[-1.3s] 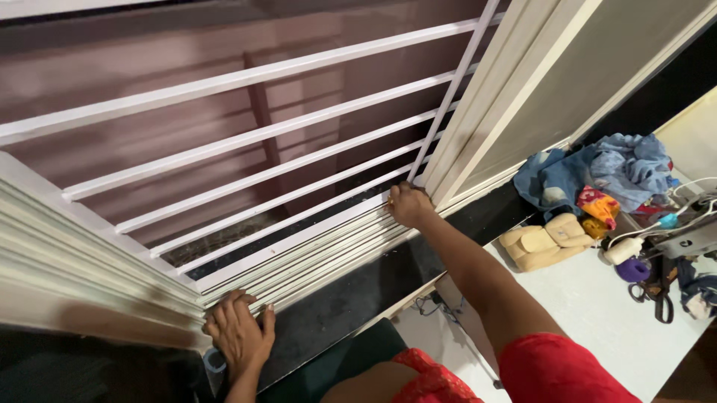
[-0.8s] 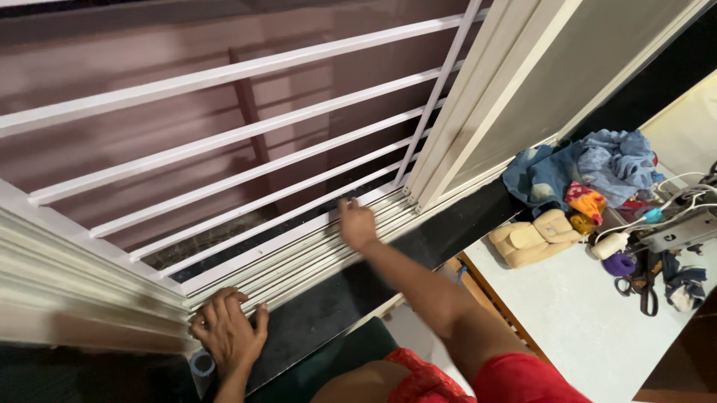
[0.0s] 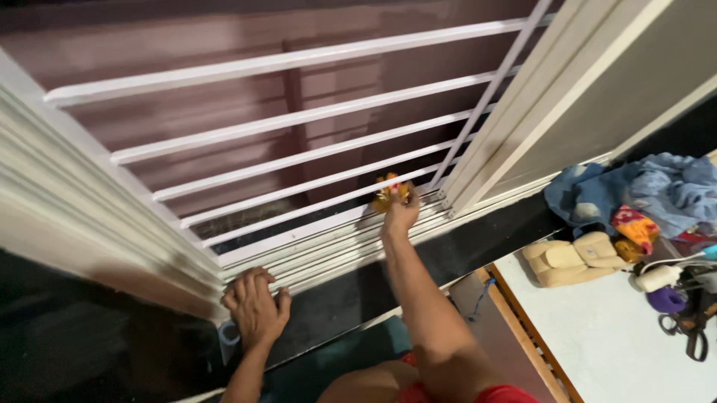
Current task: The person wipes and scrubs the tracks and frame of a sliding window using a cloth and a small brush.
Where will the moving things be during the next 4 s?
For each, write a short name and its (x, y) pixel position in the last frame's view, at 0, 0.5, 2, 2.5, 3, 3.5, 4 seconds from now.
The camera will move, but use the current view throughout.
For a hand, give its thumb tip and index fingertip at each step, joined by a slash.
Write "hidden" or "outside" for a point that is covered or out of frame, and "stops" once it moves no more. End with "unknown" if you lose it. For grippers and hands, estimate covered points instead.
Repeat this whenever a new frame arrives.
small yellow-orange cloth: (389, 194) (229, 277) (348, 245) (421, 205) (232, 277) (233, 286) (418, 209)
left hand: (284, 287)/(271, 279) (269, 291)/(255, 283) (260, 288)/(259, 282) (263, 289)/(260, 284) (261, 311)/(257, 307) (258, 316)/(254, 316) (260, 314)/(258, 314)
right hand: (387, 192)/(394, 185) (244, 274)/(227, 264) (359, 249)/(345, 239) (421, 207)/(421, 204) (243, 270)/(239, 261) (263, 297)/(237, 283) (424, 212)/(417, 206)

